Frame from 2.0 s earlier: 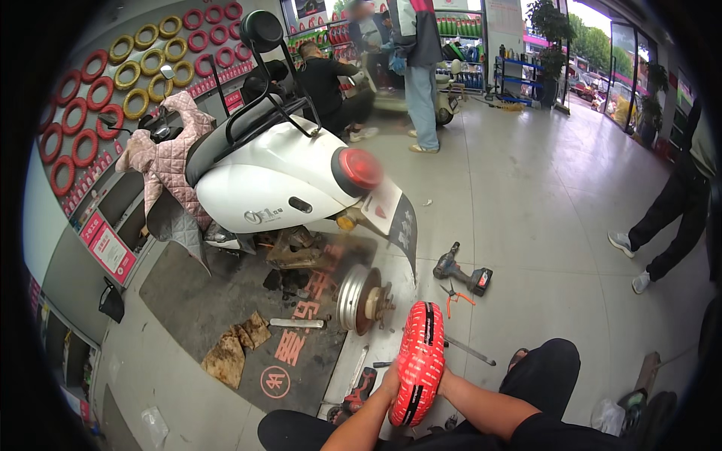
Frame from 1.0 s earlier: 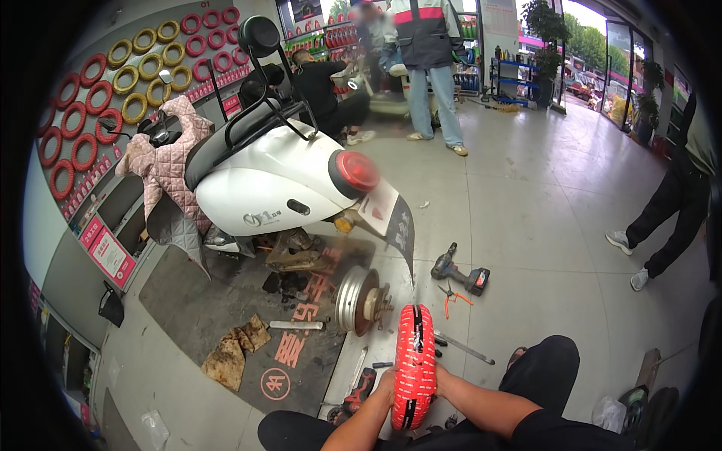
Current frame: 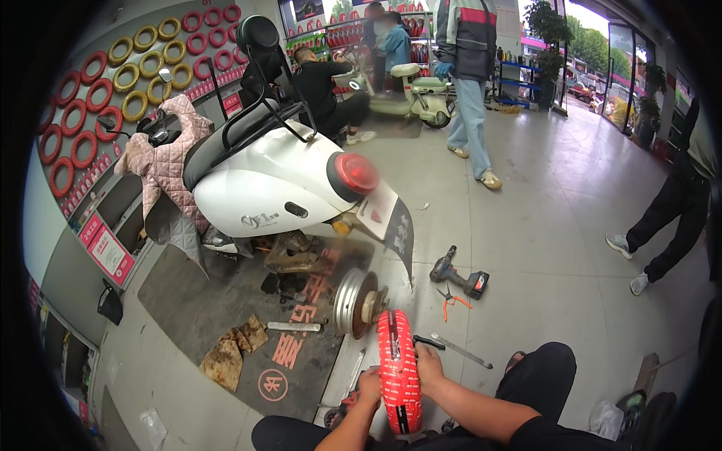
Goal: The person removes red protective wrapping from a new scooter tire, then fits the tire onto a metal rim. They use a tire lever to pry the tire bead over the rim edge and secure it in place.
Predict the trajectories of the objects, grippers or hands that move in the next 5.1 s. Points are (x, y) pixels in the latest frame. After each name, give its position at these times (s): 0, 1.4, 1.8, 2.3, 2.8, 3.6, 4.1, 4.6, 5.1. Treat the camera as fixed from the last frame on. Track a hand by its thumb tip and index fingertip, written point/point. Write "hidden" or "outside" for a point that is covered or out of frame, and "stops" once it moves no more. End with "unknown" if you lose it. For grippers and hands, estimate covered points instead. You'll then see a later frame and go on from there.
new scooter tire: (399, 371) (408, 366) (406, 359) (408, 376) (426, 378) (402, 380) stops
red plastic tire wrapping: (399, 371) (410, 357) (418, 348) (408, 376) (426, 378) (404, 357) (416, 363) (408, 375) (404, 377)
left hand: (381, 371)/(386, 367) (408, 356)/(409, 331) (427, 378)/(387, 354) (387, 350)/(401, 348) (414, 391)/(418, 361) (406, 329)/(406, 315) (424, 362)/(423, 329) (378, 353)/(399, 356) (374, 363)/(379, 367)
right hand: (410, 345)/(404, 345) (419, 353)/(418, 343) (430, 331)/(430, 316) (407, 364)/(410, 356) (412, 353)/(401, 360) (423, 344)/(404, 347) (421, 354)/(420, 345) (436, 358)/(437, 350) (420, 352)/(410, 355)

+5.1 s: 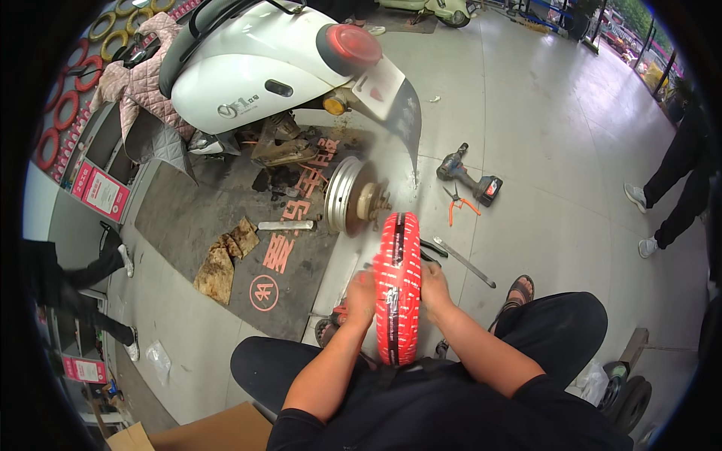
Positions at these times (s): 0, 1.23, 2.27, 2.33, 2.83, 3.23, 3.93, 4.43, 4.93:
new scooter tire: (398, 289) (396, 291) (402, 287) (396, 290) (400, 297) (393, 295) (417, 278) (411, 277) (369, 284)
red plastic tire wrapping: (398, 289) (412, 264) (402, 287) (390, 277) (408, 263) (412, 245) (417, 271) (400, 261) (367, 252)
left hand: (366, 269)/(371, 274) (406, 294)/(376, 255) (390, 284)/(382, 271) (381, 271)/(373, 261) (413, 251)/(407, 218) (407, 285)/(390, 264) (384, 298)/(394, 273) (375, 262)/(375, 256) (360, 236)/(378, 230)
right hand: (419, 260)/(407, 262) (435, 227)/(435, 222) (409, 273)/(393, 273) (417, 270)/(403, 269) (407, 239)/(409, 220) (423, 222)/(414, 218) (402, 267)/(391, 264) (416, 256)/(404, 249) (392, 276)/(371, 221)

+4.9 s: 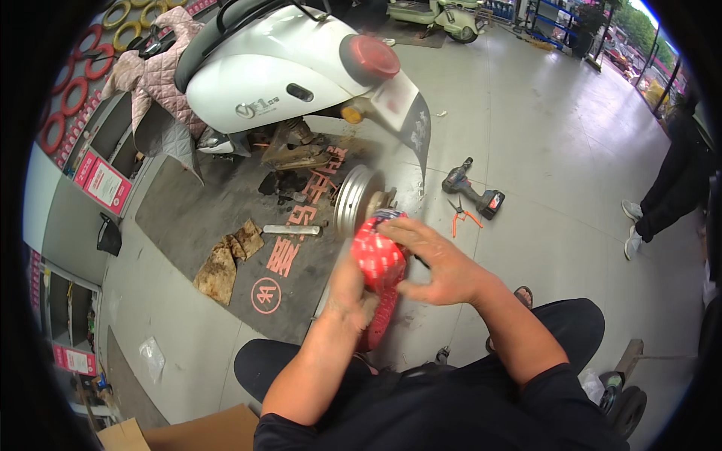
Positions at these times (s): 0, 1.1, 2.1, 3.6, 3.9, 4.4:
new scooter tire: (381, 288) (399, 300) (394, 302) (400, 319) (405, 314) (391, 308)
red plastic tire wrapping: (379, 257) (401, 289) (393, 279) (401, 275) (392, 281) (393, 271)
left hand: (373, 241)/(389, 236) (370, 314)/(377, 292) (380, 270)/(392, 283) (386, 268)/(397, 271) (374, 269)/(387, 277) (380, 256)/(399, 273)
right hand: (403, 280)/(386, 227) (384, 298)/(390, 302) (406, 270)/(388, 246) (419, 268)/(405, 240) (403, 298)/(386, 263) (393, 281)/(390, 265)

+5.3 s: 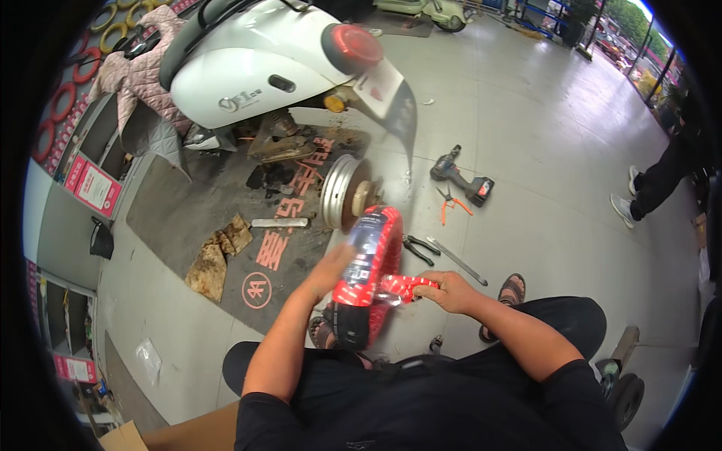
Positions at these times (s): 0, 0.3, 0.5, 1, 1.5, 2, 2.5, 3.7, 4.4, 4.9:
new scooter tire: (368, 277) (378, 280) (381, 293) (404, 290) (382, 290) (387, 268) (379, 276) (369, 273) (366, 273) (368, 290)
red plastic tire wrapping: (395, 286) (378, 272) (381, 285) (394, 293) (375, 286) (373, 273) (376, 280) (415, 246) (372, 254) (361, 269)
left hand: (351, 246)/(359, 245) (356, 246)/(374, 255) (367, 299)/(362, 291) (375, 280)/(375, 297) (374, 254)/(384, 269) (393, 302)/(357, 262) (368, 307)/(340, 260) (372, 305)/(351, 267) (351, 272)/(339, 258) (363, 312)/(361, 296)
right hand: (415, 292)/(415, 291) (384, 293)/(387, 282) (387, 268)/(370, 268) (416, 258)/(397, 256) (396, 281)/(368, 262) (368, 266)/(363, 251) (397, 297)/(379, 294) (436, 232)/(427, 226) (379, 299)/(379, 286) (356, 281)/(348, 286)

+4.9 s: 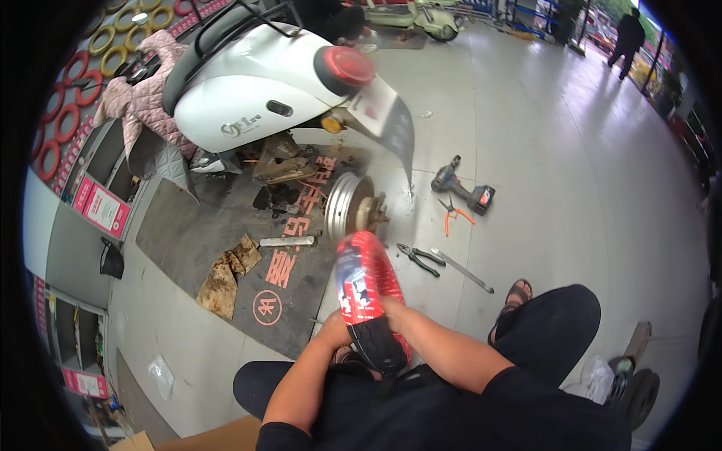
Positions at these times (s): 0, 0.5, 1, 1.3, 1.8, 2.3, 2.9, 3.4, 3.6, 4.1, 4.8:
new scooter tire: (373, 304) (386, 304) (383, 303) (381, 304) (390, 293) (381, 301) (406, 302) (413, 310) (399, 309) (376, 298) (377, 304)
red plastic tire wrapping: (365, 284) (379, 284) (342, 272) (352, 270) (364, 263) (387, 281) (402, 281) (386, 265) (372, 245) (407, 277) (389, 283)
left hand: (369, 326)/(366, 310) (386, 326)/(386, 307) (335, 265)/(328, 251) (354, 260)/(355, 253) (374, 304)/(347, 264) (360, 316)/(349, 296) (361, 292)/(359, 287) (372, 269)/(369, 266) (375, 271)/(350, 255) (380, 302)/(339, 266) (350, 322)/(359, 291)
right hand: (361, 296)/(353, 302) (375, 297)/(366, 303) (355, 281)/(353, 250) (365, 284)/(352, 243) (373, 268)/(365, 249) (374, 300)/(367, 288) (421, 276)/(411, 277) (387, 278)/(374, 256) (373, 246)/(374, 240) (432, 253)/(419, 264) (360, 295)/(349, 299)

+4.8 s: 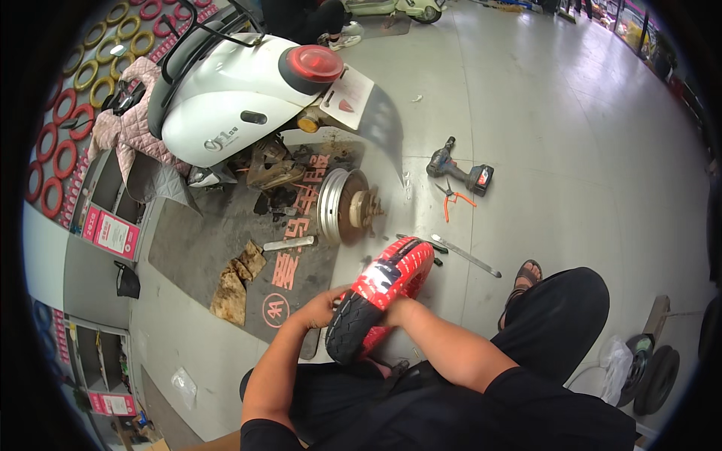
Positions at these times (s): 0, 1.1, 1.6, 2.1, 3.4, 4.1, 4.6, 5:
new scooter tire: (379, 299) (391, 302) (385, 286) (386, 286) (393, 293) (413, 324) (415, 307) (388, 317)
red plastic tire wrapping: (389, 276) (363, 238) (403, 231) (425, 259) (418, 270) (421, 291) (408, 273) (381, 251)
left hand: (352, 319)/(359, 287) (353, 248)/(350, 246) (386, 300)/(357, 261) (379, 300)/(365, 250) (401, 238)/(373, 223) (386, 322)/(387, 290) (374, 285)/(372, 285) (360, 239)/(383, 237)
right hand: (361, 291)/(351, 295) (361, 255)/(368, 231) (419, 206)/(401, 210) (444, 241)/(422, 238) (440, 251)/(422, 258) (386, 315)/(386, 309) (412, 298)/(409, 300) (404, 238)/(402, 197)

